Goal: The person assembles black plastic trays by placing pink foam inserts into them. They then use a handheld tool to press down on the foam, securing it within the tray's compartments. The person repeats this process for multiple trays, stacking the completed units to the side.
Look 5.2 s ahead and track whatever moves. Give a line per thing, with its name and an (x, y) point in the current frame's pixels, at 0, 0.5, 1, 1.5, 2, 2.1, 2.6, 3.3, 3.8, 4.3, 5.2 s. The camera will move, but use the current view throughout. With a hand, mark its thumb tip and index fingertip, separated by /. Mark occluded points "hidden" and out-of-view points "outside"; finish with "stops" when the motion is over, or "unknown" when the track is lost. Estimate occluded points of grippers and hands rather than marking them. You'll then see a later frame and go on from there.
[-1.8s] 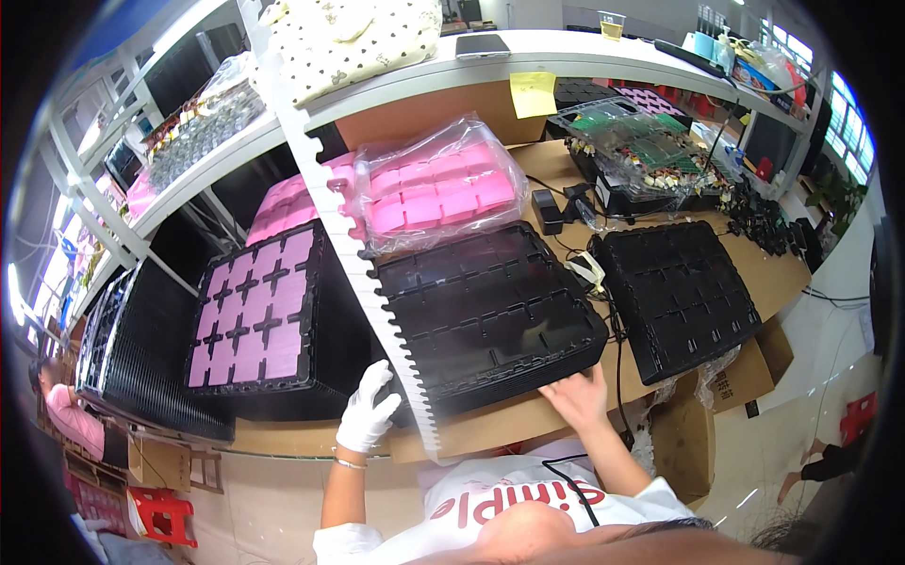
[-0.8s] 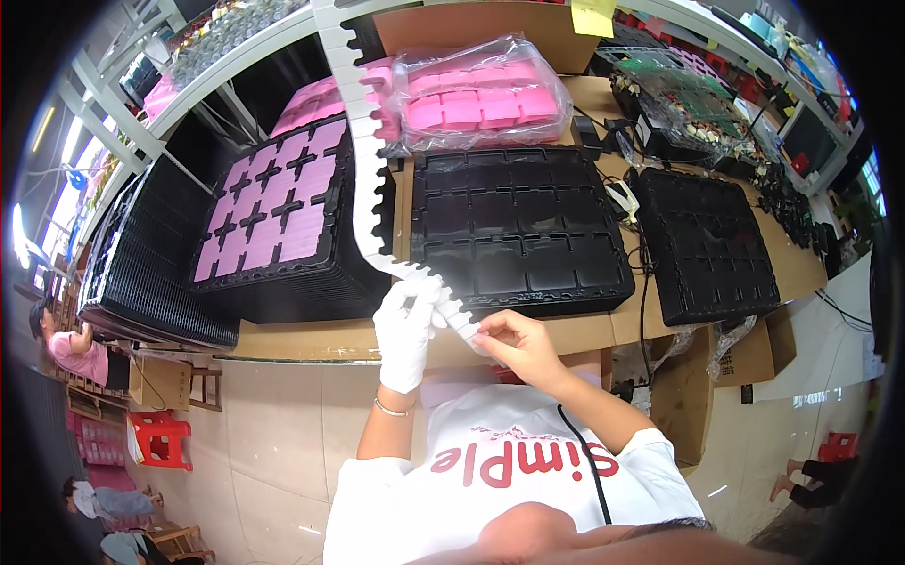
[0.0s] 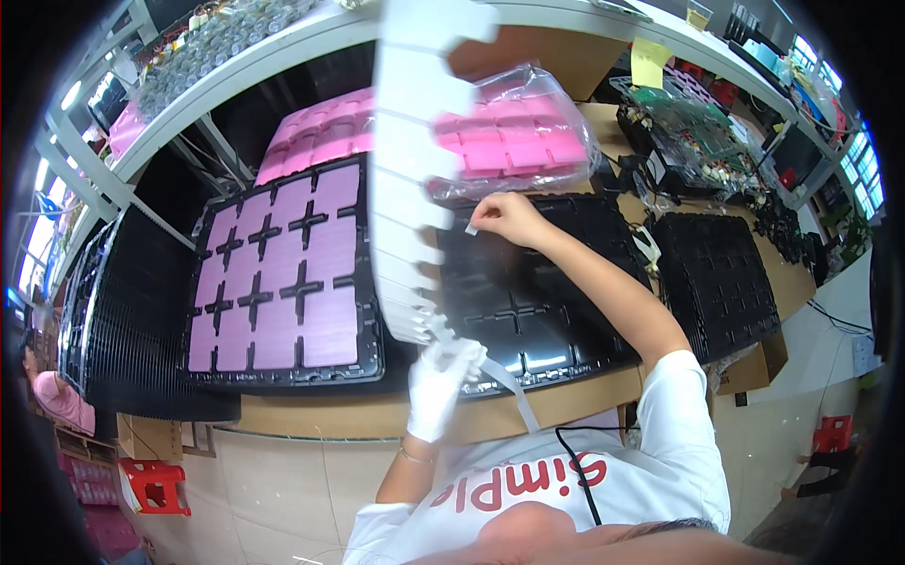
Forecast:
long white notched strip of adhesive tabs: (407, 233) (428, 214) (410, 231) (411, 232) (419, 232) (420, 231) (427, 230) (434, 232) (405, 262) (415, 307) (424, 295)
small white adhesive tab: (471, 229) (462, 228) (460, 226) (453, 220) (460, 219) (459, 219) (459, 222) (461, 221) (515, 310) hidden hidden
small white adhesive tab: hidden hidden hidden hidden hidden hidden hidden hidden hidden (489, 395) (482, 359)
left hand: (474, 348)/(472, 345) (476, 344)/(473, 343) (472, 339)/(467, 339) (468, 339)/(465, 336) (476, 343)/(468, 339) (474, 343)/(470, 339) (477, 344)/(472, 341) (478, 345)/(473, 339) (466, 352)/(462, 352) (456, 363)/(451, 356) (459, 372)/(453, 364)
right hand: (477, 227)/(480, 224) (467, 222)/(469, 218) (461, 225)/(467, 221) (456, 214)/(459, 211) (463, 216)/(466, 212) (461, 216)/(466, 212) (462, 219)/(468, 209) (462, 220)/(466, 216) (502, 296)/(494, 305) (500, 384)/(500, 379) (487, 354)/(486, 344)

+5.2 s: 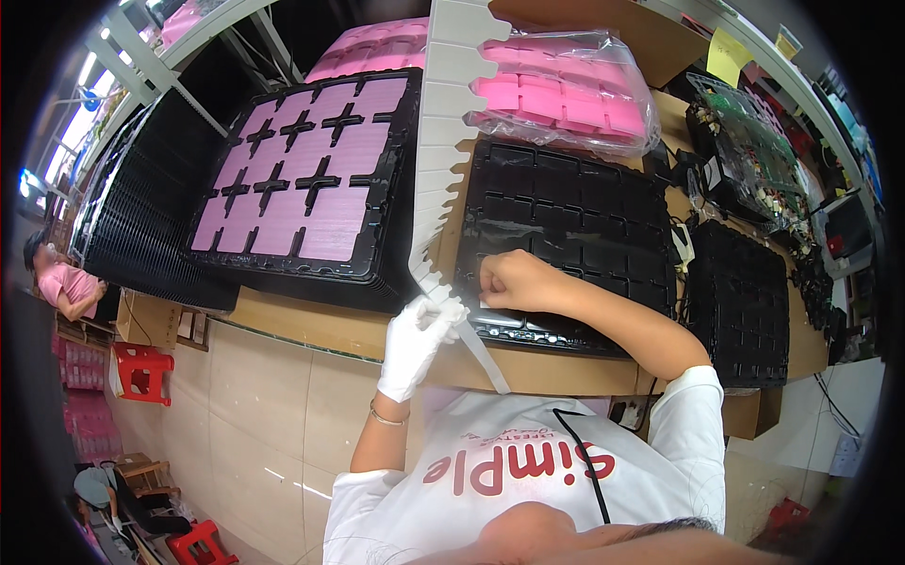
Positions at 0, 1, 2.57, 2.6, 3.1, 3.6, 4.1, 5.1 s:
long white notched strip of adhesive tabs: (431, 205) (433, 206) (373, 151) (373, 150) (372, 151) (388, 147) (448, 169) (437, 167)
small white adhesive tab: hidden hidden (631, 192) (631, 191) (631, 192) (664, 206) hidden hidden
small white adhesive tab: hidden hidden hidden hidden hidden hidden (563, 323) (637, 324)
left hand: (456, 308)/(453, 299) (456, 304)/(453, 308) (510, 284)/(489, 260) (510, 285)/(488, 259) (510, 286)/(494, 266) (518, 285)/(511, 269) (558, 307)/(555, 302) (544, 302)/(543, 300)
right hand: (490, 299)/(492, 288) (489, 300)/(493, 290) (635, 190)/(639, 189) (635, 190)/(640, 190) (634, 189)/(640, 188) (667, 200)/(663, 197) (571, 326)/(575, 319) (641, 318)/(647, 315)

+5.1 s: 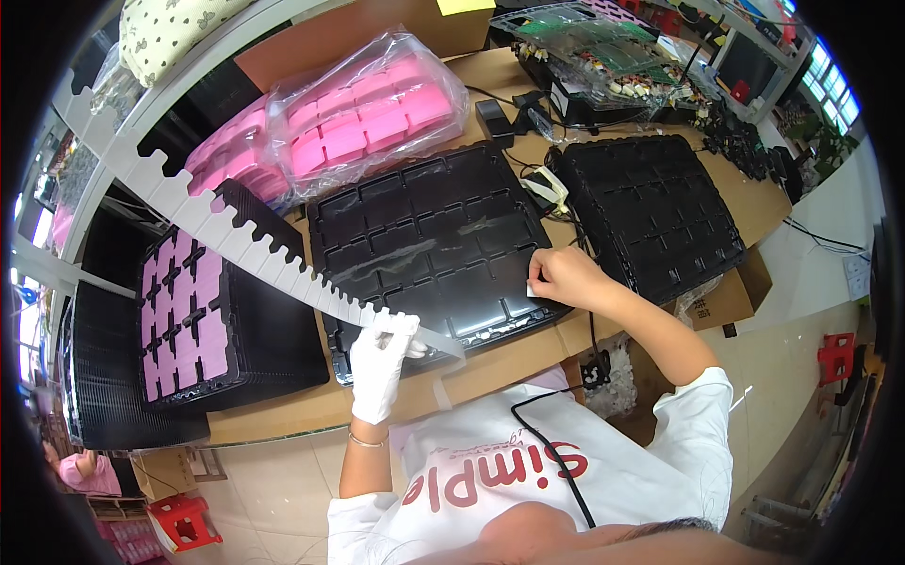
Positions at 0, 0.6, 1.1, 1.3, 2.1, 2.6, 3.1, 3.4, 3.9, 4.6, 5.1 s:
long white notched strip of adhesive tabs: (262, 263) (261, 276) (268, 283) (266, 278) (269, 272) (174, 286) (207, 278) (262, 195) (147, 221) (206, 278) (206, 278)
pink foam insert sheet: (363, 116) (363, 116) (363, 116) (363, 116) (363, 116) (363, 116) (363, 116) (363, 116) (358, 118) (378, 137) (408, 205)
small white adhesive tab: (532, 291) (559, 298) (537, 286) (537, 288) (538, 296) hidden hidden hidden hidden hidden hidden
left hand: (410, 324)/(412, 322) (412, 332)/(412, 325) (417, 344)/(415, 335) (416, 346)/(417, 338) (420, 345)/(420, 337) (434, 421)/(437, 414) (410, 427)/(400, 429) (415, 433)/(401, 429) (328, 349)/(326, 333) (292, 185)/(325, 170) (330, 249)/(330, 248)
right hand: (532, 284)/(539, 277) (566, 294)/(570, 291) (541, 284)/(547, 278) (540, 286)/(547, 278) (551, 297)/(554, 293) (670, 388)/(671, 392) (628, 215)/(629, 207) (395, 131)/(390, 122) (381, 100)/(385, 96) (462, 131)/(457, 134) (503, 215)/(499, 207)

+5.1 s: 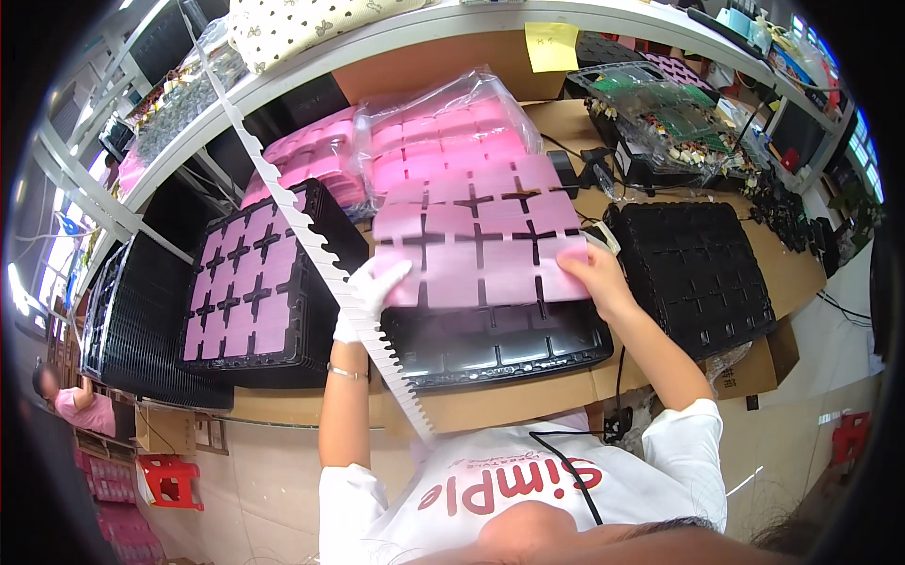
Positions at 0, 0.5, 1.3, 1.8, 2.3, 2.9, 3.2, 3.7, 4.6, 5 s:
long white notched strip of adhesive tabs: (325, 266) (325, 266) (325, 266) (325, 266) (325, 266) (325, 266) (325, 266) (325, 266) (334, 294) (294, 316)
black plastic tray: (491, 308) (491, 308) (491, 308) (491, 308) (490, 289) (455, 262) (258, 245) (244, 282) stops
pink foam insert sheet: (478, 237) (488, 289) (491, 286) (491, 286) (490, 286) (455, 254) (255, 243) (242, 282) stops
left hand: (401, 263)/(400, 262) (415, 341)/(381, 311) (437, 263)/(425, 236) (424, 276)/(412, 253) (401, 363)/(380, 343) (355, 304)/(332, 275) (169, 310)/(166, 303) (292, 347)/(271, 301) (394, 378)/(400, 368) (409, 380)/(421, 370)
right hand: (561, 261)/(558, 253) (578, 306)/(593, 278) (534, 246)/(532, 224) (556, 254)/(552, 242) (596, 340)/(590, 324) (619, 322)/(626, 273) (613, 313)/(613, 272) (579, 324)/(579, 283) (450, 409)/(437, 375) (427, 411)/(427, 407)

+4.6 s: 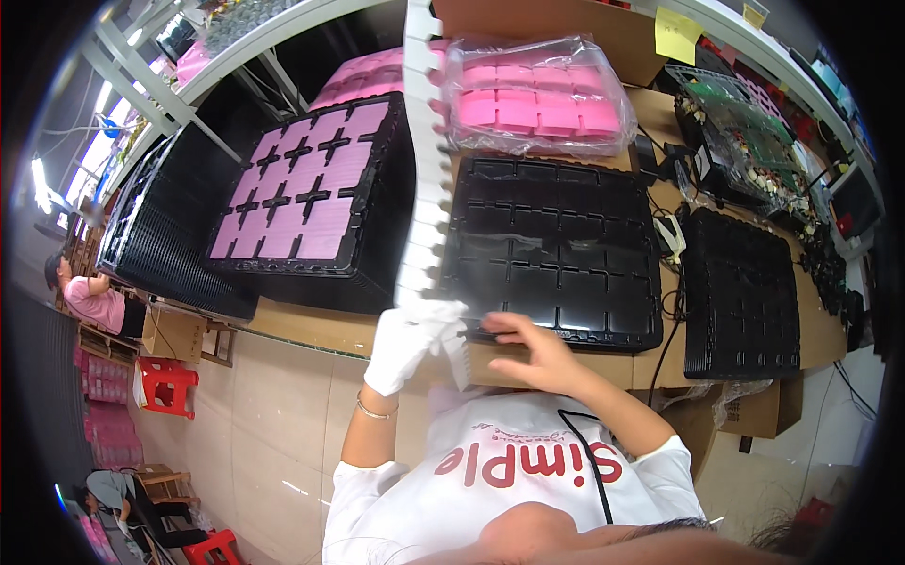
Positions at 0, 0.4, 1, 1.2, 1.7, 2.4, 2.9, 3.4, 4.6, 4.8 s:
long white notched strip of adhesive tabs: (428, 205) (368, 223) (453, 203) (473, 193) (405, 173) (415, 166) (422, 176) (460, 178) (376, 153) (383, 149)
small white adhesive tab: hidden hidden (494, 336) (484, 321) (487, 182) (489, 183) hidden hidden hidden hidden
small white adhesive tab: hidden hidden hidden hidden hidden hidden hidden (505, 307) (618, 196) (618, 196)
left hand: (449, 315)/(454, 307) (462, 321)/(473, 313) (479, 312)/(475, 305) (456, 291)/(455, 289) (472, 296)/(467, 292) (471, 300)/(468, 290) (469, 291)/(465, 286) (487, 279)/(485, 278) (472, 281)/(468, 272) (473, 281)/(469, 274)
right hand: (496, 361)/(491, 323) (471, 358)/(471, 354) (501, 338)/(503, 332) (499, 325)/(501, 315) (490, 178)/(494, 173) (490, 177)/(495, 174) (508, 210)/(499, 216) (513, 317)/(517, 310) (619, 193)/(625, 191) (618, 198)/(622, 195)

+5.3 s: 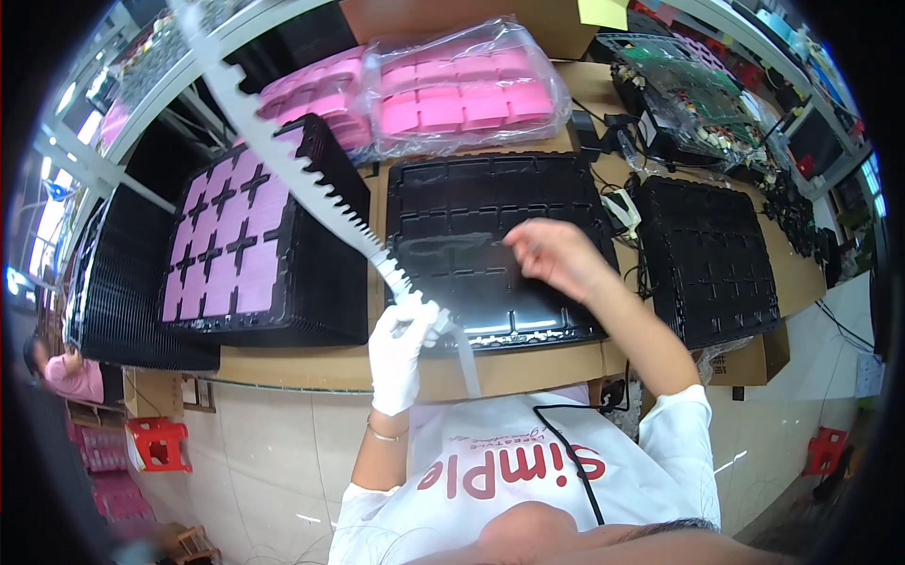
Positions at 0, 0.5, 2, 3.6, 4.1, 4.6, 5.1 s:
long white notched strip of adhesive tabs: (328, 212) (341, 236) (326, 246) (404, 221) (326, 191) stops
small white adhesive tab: hidden (422, 356) (422, 322) hidden hidden hidden hidden
small white adhesive tab: hidden hidden hidden (478, 337) (592, 303) stops
left hand: (429, 312)/(423, 304) (382, 316)/(382, 316) (391, 327)/(387, 321) (454, 309)/(451, 309) stops
right hand: (527, 239)/(513, 240) (434, 349)/(436, 340) (423, 319)/(429, 312) (484, 341)/(490, 334) (595, 301)/(598, 299) (594, 300)/(603, 295) (594, 310)/(600, 307)

